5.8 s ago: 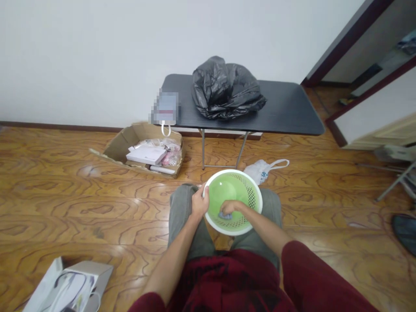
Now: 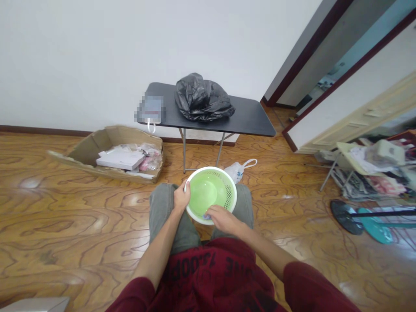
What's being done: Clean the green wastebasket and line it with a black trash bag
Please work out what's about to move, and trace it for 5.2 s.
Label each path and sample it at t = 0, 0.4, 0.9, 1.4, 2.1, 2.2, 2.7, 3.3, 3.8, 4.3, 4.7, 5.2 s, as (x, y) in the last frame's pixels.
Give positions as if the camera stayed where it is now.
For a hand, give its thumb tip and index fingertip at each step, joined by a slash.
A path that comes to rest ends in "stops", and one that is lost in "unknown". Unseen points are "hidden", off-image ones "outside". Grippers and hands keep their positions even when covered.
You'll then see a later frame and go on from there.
small gray-blue cleaning cloth: (207, 217) (214, 222) (230, 173) (211, 168) (220, 169) (216, 167) (189, 174) (187, 180) (188, 176) (188, 173) (189, 170) (216, 164)
right hand: (211, 216)/(205, 219) (219, 223)/(214, 224) (233, 174)/(228, 172) (214, 169)/(208, 169) (223, 169)/(217, 168) (219, 168)/(213, 167) (192, 176)/(189, 176) (189, 183)/(188, 182) (187, 183)/(187, 183) (187, 177)/(186, 176) (191, 177)/(190, 176) (221, 167)/(214, 165)

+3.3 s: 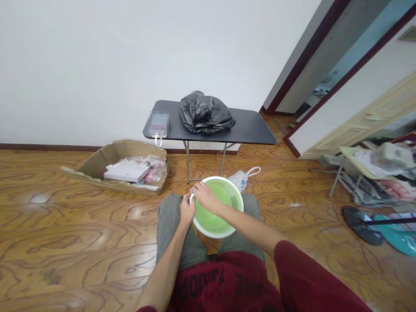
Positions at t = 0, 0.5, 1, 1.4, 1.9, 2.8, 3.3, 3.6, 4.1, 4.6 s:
small gray-blue cleaning cloth: (192, 191) (193, 187) (194, 184) (195, 181) (221, 174) (213, 176) (231, 180) (229, 179) (235, 187) (200, 217)
right hand: (195, 193)/(194, 193) (193, 194)/(193, 194) (193, 188)/(192, 187) (196, 188)/(195, 186) (225, 177)/(219, 175) (218, 178)/(211, 178) (234, 181)/(227, 180) (231, 179)/(225, 177) (238, 187)/(233, 184) (204, 217)/(197, 218)

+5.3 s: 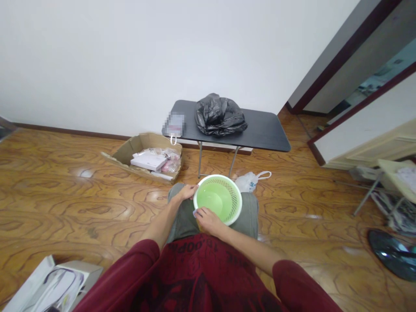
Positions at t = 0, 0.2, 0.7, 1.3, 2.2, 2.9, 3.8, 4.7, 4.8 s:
small gray-blue cleaning cloth: (196, 213) (195, 205) (199, 211) (203, 219) hidden (201, 215) (213, 225) (217, 221) (212, 221)
right hand: (198, 220)/(195, 215) (197, 211)/(195, 208) (195, 218)/(196, 217) (204, 224)/(203, 223) (194, 212)/(194, 211) (203, 214)/(199, 216) (217, 226)/(211, 228) (220, 223)/(216, 223) (215, 223)/(210, 223)

